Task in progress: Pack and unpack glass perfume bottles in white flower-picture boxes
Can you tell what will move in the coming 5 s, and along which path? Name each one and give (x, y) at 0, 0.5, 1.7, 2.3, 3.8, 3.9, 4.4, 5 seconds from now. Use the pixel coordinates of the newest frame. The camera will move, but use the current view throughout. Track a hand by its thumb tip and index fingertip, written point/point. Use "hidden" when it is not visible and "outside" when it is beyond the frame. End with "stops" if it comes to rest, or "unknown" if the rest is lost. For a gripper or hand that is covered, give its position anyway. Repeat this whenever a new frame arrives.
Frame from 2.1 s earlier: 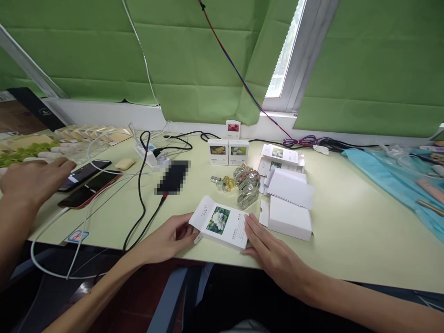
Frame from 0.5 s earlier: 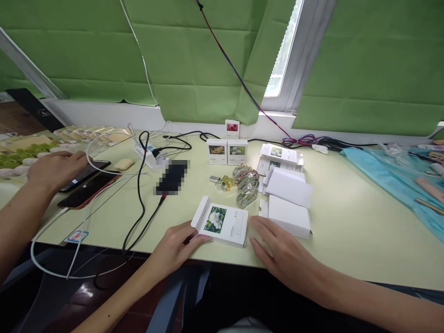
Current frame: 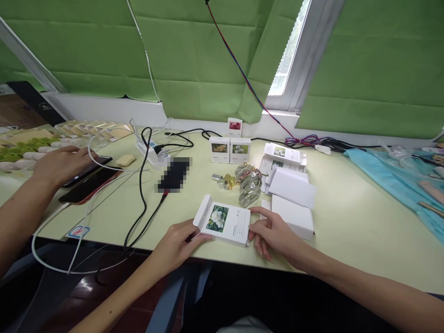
white box with white-flower picture: (224, 221) (224, 221) (223, 221) (221, 225) (232, 230) (231, 232) (278, 149) (276, 163)
left hand: (209, 235)/(199, 244) (209, 234)/(199, 244) (208, 234)/(195, 244) (194, 237)/(195, 244) (178, 196)/(178, 199) (176, 196)/(175, 193) (177, 194)/(177, 199) (196, 212)/(193, 198)
right hand: (250, 229)/(245, 214) (251, 229)/(244, 213) (259, 230)/(250, 213) (234, 250)/(230, 215) (253, 245)/(244, 222) (256, 248)/(243, 226) (296, 165)/(283, 157) (277, 167)/(283, 174)

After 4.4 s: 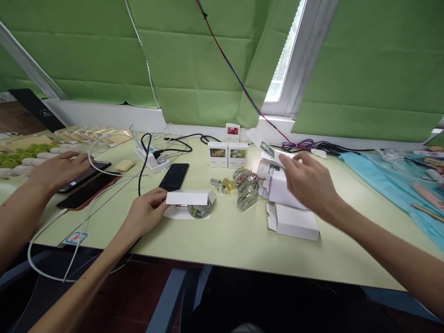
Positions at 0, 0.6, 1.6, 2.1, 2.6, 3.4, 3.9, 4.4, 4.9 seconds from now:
white box with white-flower picture: (273, 154) (273, 167) (279, 153) stops
white cardboard inner sleeve: (187, 203) (193, 199) (209, 207) (210, 210) (210, 212) (199, 213) (196, 210) (195, 214) (195, 214)
clear glass perfume bottle: (198, 210) (202, 208) (219, 223) (221, 224) (225, 227) (249, 230) (250, 220) (250, 211) (251, 210)
left hand: (176, 199)/(175, 204) (195, 216)/(192, 202) (211, 230)/(213, 223) (208, 225)/(216, 221) (208, 224)/(215, 219) (197, 211)/(196, 213) (177, 200)/(173, 209) (208, 189)/(203, 187) (209, 184)/(204, 180)
right hand: (292, 169)/(279, 161) (274, 171)/(280, 178) (211, 240)/(214, 210) (214, 238)/(213, 208) (217, 239)/(219, 212) (245, 245)/(237, 219) (244, 228)/(249, 207) (240, 221)/(251, 199) (240, 217)/(251, 193)

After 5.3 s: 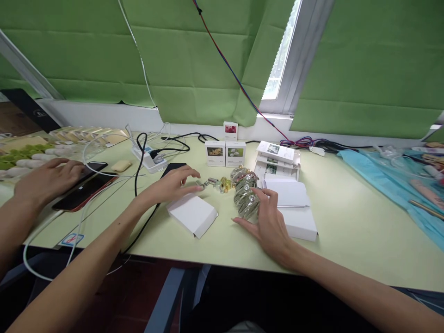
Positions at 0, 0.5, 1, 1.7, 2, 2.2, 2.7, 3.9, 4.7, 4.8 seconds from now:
white cardboard inner sleeve: (193, 214) (205, 238) (226, 257) (289, 201) (287, 205) (287, 202) (291, 195) (294, 198) stops
silver bottle cap: (203, 185) (195, 188) (195, 188) (199, 190) (208, 186) (207, 191) stops
white box with yellow-flower picture: (215, 154) (215, 154) (215, 154) (215, 154) (215, 154) (216, 153) (210, 156) (190, 222) (196, 212) (196, 212)
left hand: (202, 187)/(200, 180) (198, 279)/(209, 217) (211, 275)/(220, 221) (204, 195)/(205, 188) (211, 177)/(207, 172) (213, 152)/(213, 143) (212, 149)/(208, 146) (194, 207)/(187, 212) (197, 196)/(192, 197) (197, 195)/(191, 197)
right hand: (236, 216)/(251, 189) (235, 232)/(234, 217) (233, 271)/(220, 247) (298, 220)/(283, 198) (294, 232)/(280, 199) (294, 226)/(281, 198) (289, 196)/(280, 183) (183, 247)/(194, 205) (192, 230)/(203, 197) (192, 230)/(203, 197)

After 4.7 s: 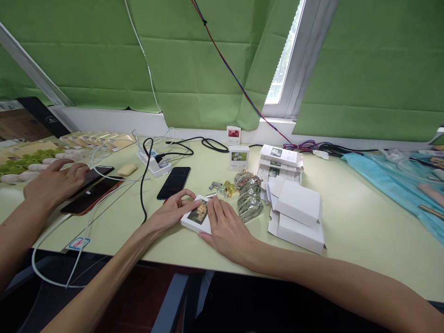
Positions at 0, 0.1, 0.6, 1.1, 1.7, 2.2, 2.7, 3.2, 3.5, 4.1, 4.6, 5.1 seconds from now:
white box with yellow-flower picture: (202, 216) (202, 217) (203, 215) (202, 215) (201, 216) (202, 218) (202, 216) (203, 216) (203, 216) (203, 217) (201, 218) (209, 211)
left hand: (202, 200)/(196, 201) (202, 199)/(196, 201) (195, 200)/(193, 201) (193, 204)/(191, 202) (193, 210)/(191, 218) (196, 222)/(192, 222) (201, 210)/(194, 217) (202, 208)/(196, 214) (203, 210)/(196, 218) (203, 209)/(197, 215) (196, 200)/(195, 196) (193, 203)/(200, 196)
right hand: (197, 234)/(208, 201) (197, 234)/(208, 201) (197, 237)/(208, 201) (197, 238)/(207, 202) (198, 238)/(206, 204) (197, 237)/(204, 206) (198, 236)/(204, 206) (198, 235)/(203, 206) (198, 235)/(204, 206) (198, 235)/(203, 206) (198, 242)/(200, 204) (209, 225)/(204, 200)

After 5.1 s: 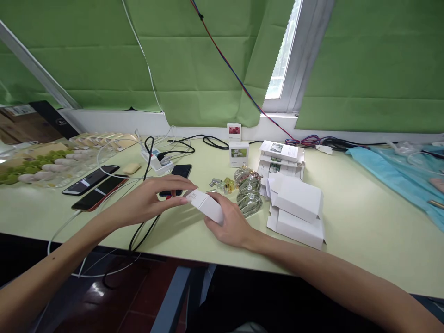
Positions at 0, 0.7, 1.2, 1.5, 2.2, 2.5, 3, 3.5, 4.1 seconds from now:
white box with yellow-flower picture: (206, 206) (208, 206) (206, 211) (207, 211) (204, 208) (199, 211) (191, 219) (190, 214) (184, 214)
left hand: (190, 200)/(198, 192) (190, 199)/(201, 191) (191, 213)/(208, 202) (176, 207)/(207, 201) (189, 192)/(196, 197) (188, 205)/(192, 206) (177, 210)/(176, 218) (173, 216)/(174, 204) (169, 227)/(180, 212)
right hand: (208, 220)/(203, 197) (206, 218)/(206, 197) (207, 223)/(199, 194) (205, 222)/(199, 196) (204, 223)/(200, 199) (204, 227)/(198, 198) (200, 232)/(194, 205) (195, 232)/(200, 200) (196, 232)/(189, 203)

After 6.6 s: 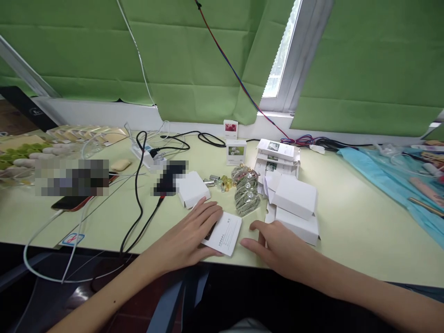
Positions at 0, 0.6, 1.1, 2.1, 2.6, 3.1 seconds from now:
white box with yellow-flower picture: (219, 231) (225, 229) (264, 171) (278, 159) (277, 160) (279, 164)
left hand: (223, 253)/(229, 215) (226, 242)/(227, 208) (229, 177)/(260, 162) (268, 180)/(275, 162) (278, 173)/(278, 162) (283, 175)/(284, 169)
right hand: (242, 237)/(253, 240) (246, 224)/(243, 236) (284, 157)/(274, 153) unknown

